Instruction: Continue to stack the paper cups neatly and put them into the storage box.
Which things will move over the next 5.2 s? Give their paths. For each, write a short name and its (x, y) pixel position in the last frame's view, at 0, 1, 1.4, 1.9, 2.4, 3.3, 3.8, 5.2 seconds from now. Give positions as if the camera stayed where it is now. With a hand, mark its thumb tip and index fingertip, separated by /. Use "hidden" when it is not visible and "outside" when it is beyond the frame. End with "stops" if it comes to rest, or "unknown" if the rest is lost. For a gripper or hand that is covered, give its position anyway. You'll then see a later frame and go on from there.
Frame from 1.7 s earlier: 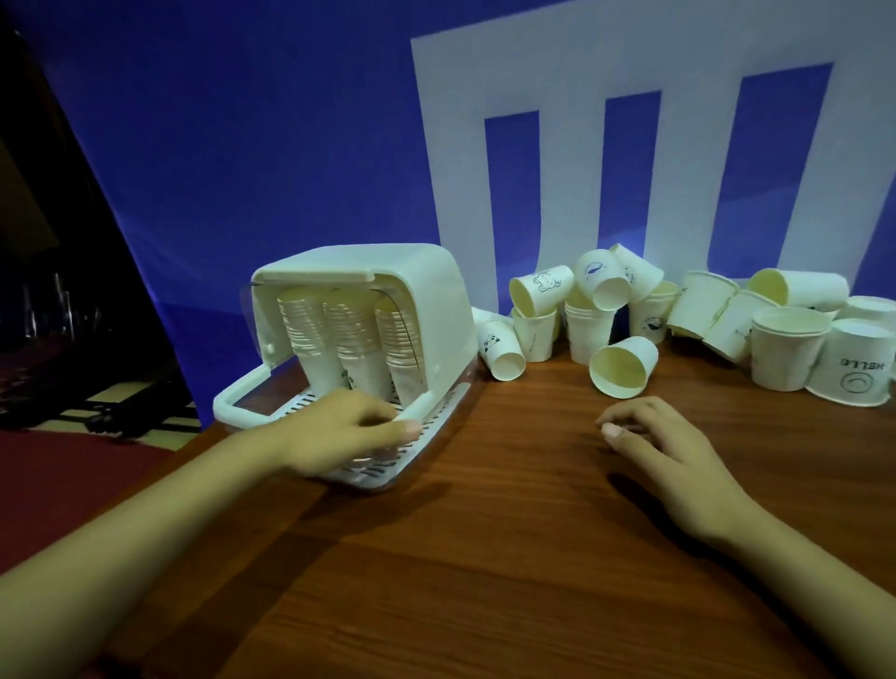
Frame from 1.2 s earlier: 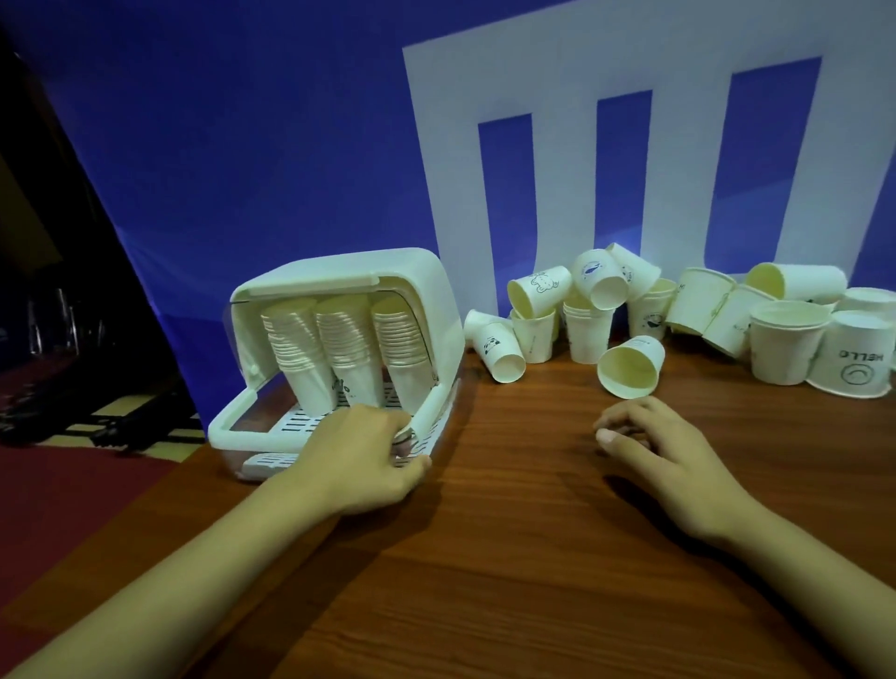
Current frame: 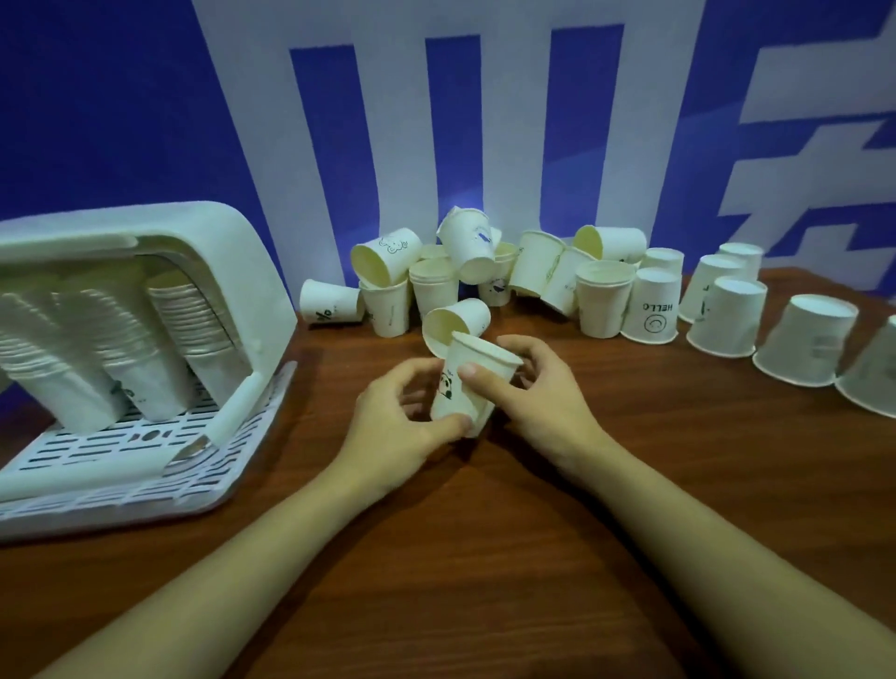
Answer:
paper cup with black print: (472, 384) (500, 358) (505, 367) (497, 370) (486, 367) stops
HELLO smiley paper cup: (469, 244) (445, 281) (510, 295) (505, 334) (496, 333) (489, 338) hidden hidden
paper cup with rabbit drawing: (386, 258) (386, 258) (386, 258) (386, 258) (386, 258) (463, 235) (488, 302) (490, 331)
left hand: (474, 421)/(458, 366) (442, 258)/(429, 258) (510, 304)/(481, 252) (508, 322)/(507, 308) (416, 247)/(417, 263) (432, 227)/(414, 192) (477, 277)/(493, 270) (420, 313)/(430, 303)
right hand: (459, 368)/(491, 339) (486, 378)/(513, 326) (495, 381)/(513, 336) (484, 378)/(505, 330) (477, 381)/(502, 318) (471, 382)/(493, 321) stops

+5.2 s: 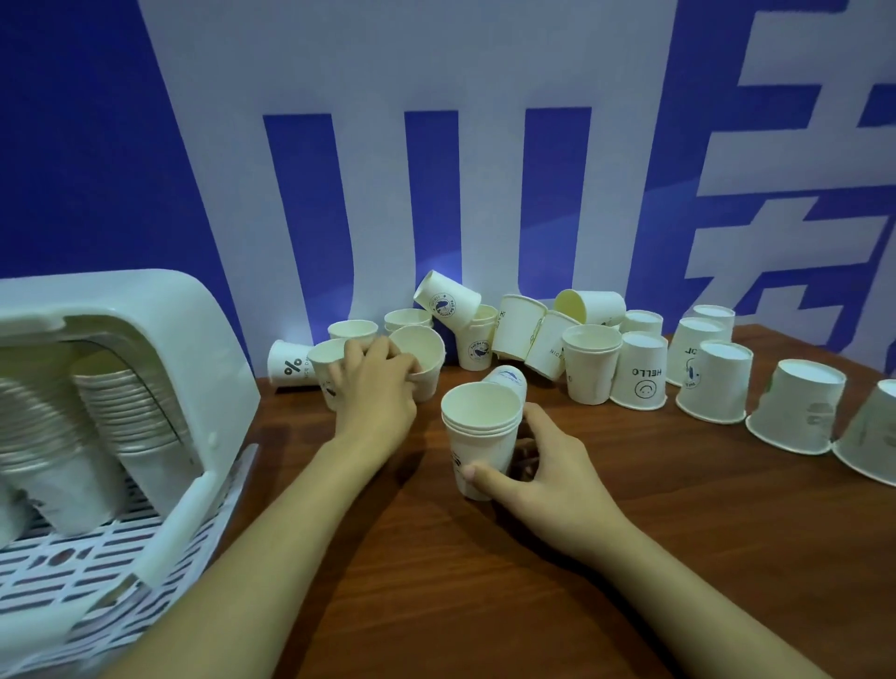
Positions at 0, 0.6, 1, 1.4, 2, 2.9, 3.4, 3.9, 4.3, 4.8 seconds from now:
stack of three paper cups: (419, 360) (482, 315) (481, 317) (496, 410) (497, 408) (508, 403) hidden hidden hidden hidden
paper cup with blue logo: (329, 372) (329, 372) (329, 372) (329, 372) (329, 372) (435, 322) (534, 371) (543, 376) (529, 393) (504, 391)
left hand: (401, 383)/(411, 372) (460, 294)/(454, 280) (476, 286)/(461, 274) (509, 391)/(486, 397) (523, 396)/(489, 357) (379, 328)/(376, 330) (481, 300)/(490, 307) (483, 305)/(492, 313) (498, 385)/(498, 393) unknown

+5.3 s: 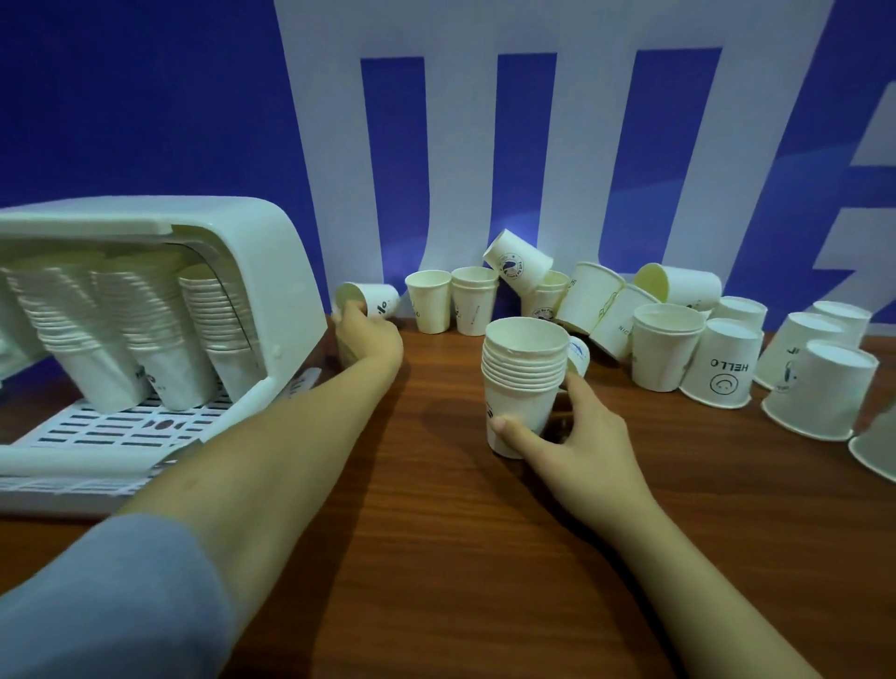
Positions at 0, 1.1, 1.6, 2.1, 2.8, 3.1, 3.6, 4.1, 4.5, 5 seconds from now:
paper cup with percent sign: (367, 301) (526, 340) (514, 335) (512, 324) hidden hidden hidden hidden hidden hidden
white paper cup: (430, 301) (430, 301) (427, 299) (421, 296) (552, 289) (532, 300) (521, 330) (520, 331) (519, 330) hidden
stack of two paper cups: (473, 300) (473, 300) (473, 300) (473, 300) (473, 300) (473, 300) (473, 300) (474, 297) (467, 284) (514, 268)
left hand: (370, 315)/(368, 311) (554, 345)/(563, 347) (429, 330)/(415, 299) (425, 306)/(422, 300) (569, 243)/(567, 252) (537, 303)/(531, 301) (463, 204)/(465, 224) (477, 325)/(477, 272) (468, 285)/(465, 287) (546, 260)/(519, 251)
right hand: (496, 418)/(530, 363) (505, 419)/(531, 374) (499, 427)/(525, 388) (500, 425)/(521, 387) (498, 426)/(519, 386) (498, 425)/(523, 395) (496, 421)/(520, 387) (497, 422)/(521, 398) (497, 423)/(524, 406) (498, 425)/(518, 393)

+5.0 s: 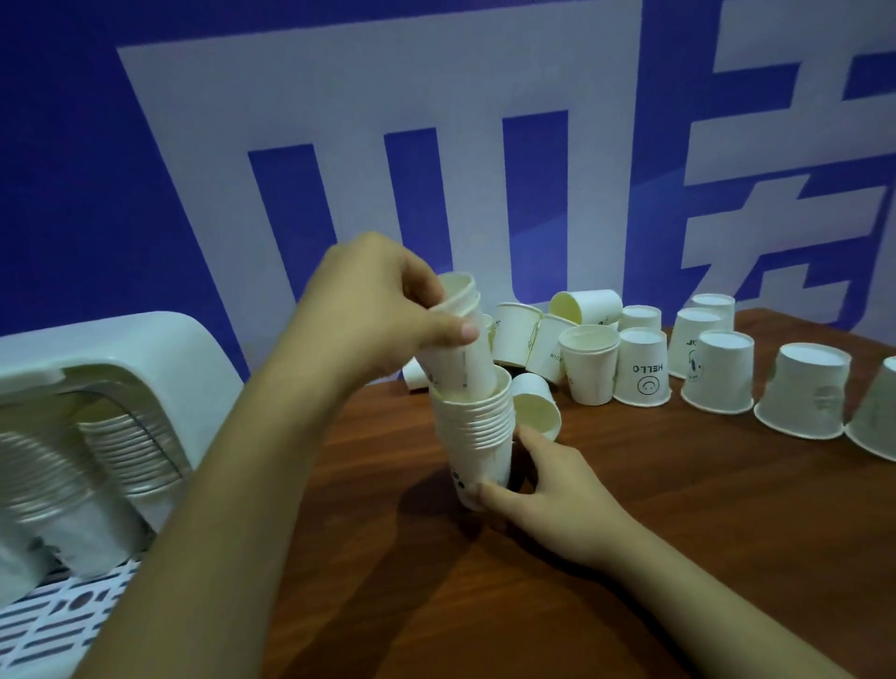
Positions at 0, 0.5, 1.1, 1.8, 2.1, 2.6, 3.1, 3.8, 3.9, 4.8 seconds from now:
paper cup with black print: (482, 473) (482, 474) (547, 430) (523, 467) (516, 476) (508, 479) (505, 478) (510, 466) stops
stack of two paper cups: (456, 337) (484, 383) (523, 332) (497, 380) hidden hidden hidden hidden hidden hidden
paper cup with blue print: (535, 406) (535, 406) (504, 421) (447, 290) (457, 327) (457, 315) (502, 357) (497, 369) stops
paper cup with round blue logo: (416, 374) (416, 374) (416, 374) (416, 374) (416, 374) (416, 374) (416, 374) (416, 374) (416, 374) (446, 303)
left hand: (482, 322)/(455, 318) (491, 384)/(487, 382) (485, 392)/(482, 384) (404, 266)/(386, 302) (419, 294)/(397, 323) (418, 305)/(402, 314) (554, 314)/(525, 315) (448, 375)/(399, 338) (455, 379)/(423, 339) (448, 286)/(414, 295)
right hand: (473, 486)/(482, 445) (471, 484)/(485, 437) (535, 443)/(553, 404) (511, 481)/(531, 437) (505, 484)/(522, 447) (498, 487)/(517, 449) (496, 488)/(514, 449) (497, 476)/(520, 444) (496, 474)/(521, 445) (503, 478)/(517, 440)

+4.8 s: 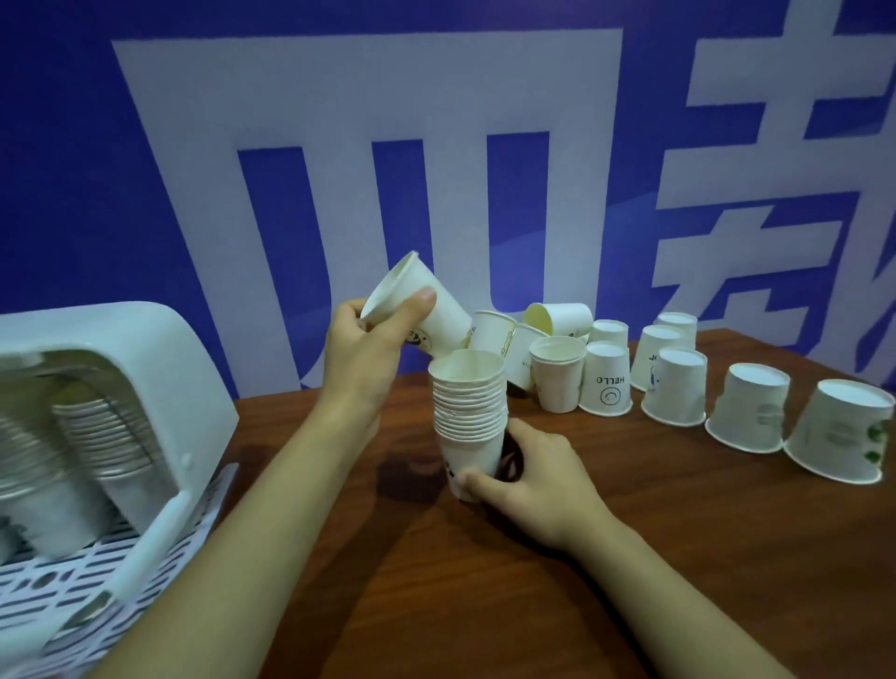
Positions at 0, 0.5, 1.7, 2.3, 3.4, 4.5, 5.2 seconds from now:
paper cup with round blue logo: (417, 308) (469, 353) (458, 370) (465, 368) hidden hidden hidden
pair of nested paper cups: (557, 374) (557, 374) (551, 370) (505, 286) (462, 355) stops
HELLO smiley paper cup: (606, 378) (606, 378) (606, 378) (606, 378) (606, 378) (606, 378) (546, 368)
left hand: (420, 292)/(388, 299) (494, 333)/(450, 282) (500, 450)/(462, 420) (506, 446)/(466, 406) (508, 450)/(478, 422) (505, 447)/(470, 416) (500, 442)/(479, 423)
right hand: (462, 475)/(480, 441) (460, 474)/(480, 441) (548, 387)/(571, 349) (496, 266)/(522, 263) (423, 293)/(430, 303) (577, 383)/(615, 331) (528, 390)/(559, 359)

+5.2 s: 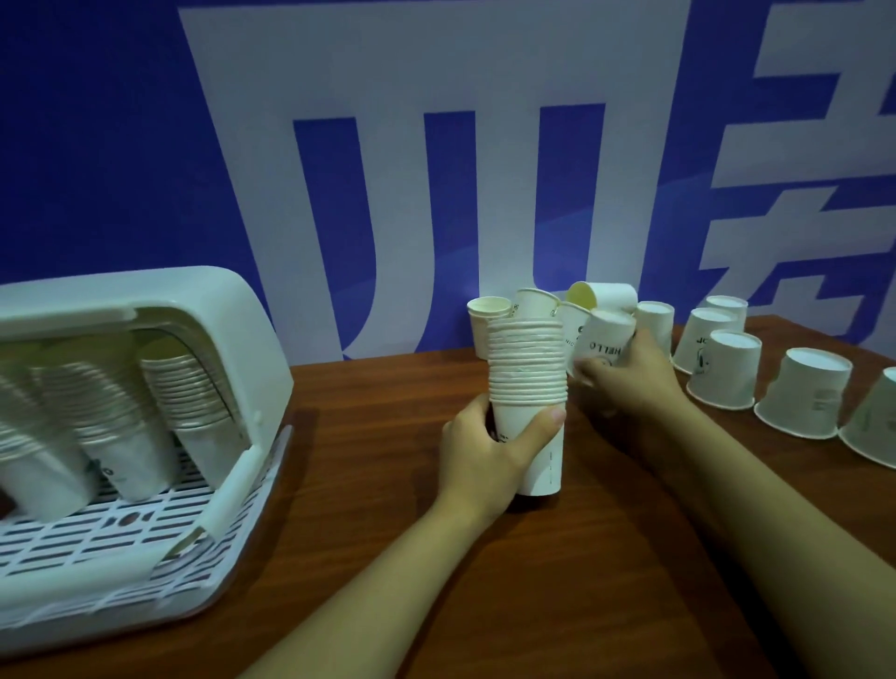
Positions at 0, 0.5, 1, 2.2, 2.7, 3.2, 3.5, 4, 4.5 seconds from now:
HELLO smiley paper cup: (602, 344) (584, 276) (603, 283) (579, 311) (553, 314) (530, 315) (525, 316) hidden hidden
white paper cup with blue emblem: (725, 370) (725, 370) (725, 370) (708, 374) (625, 389) (585, 389) (579, 311) (587, 255) (587, 285)
left hand: (559, 412)/(532, 396) (555, 406)/(528, 396) (589, 432)/(554, 398) (560, 411)/(526, 383) (557, 412)/(521, 384) (559, 409)/(522, 388) (556, 411)/(522, 389) (576, 423)/(537, 397) (583, 431)/(543, 394)
right hand: (575, 367)/(606, 338) (575, 256)/(578, 272) (586, 256)/(586, 233) (660, 389)/(698, 336) (592, 385)/(629, 327) (577, 419)/(583, 381) (572, 329)/(575, 330) (600, 224)/(611, 225) (580, 294)/(579, 235)

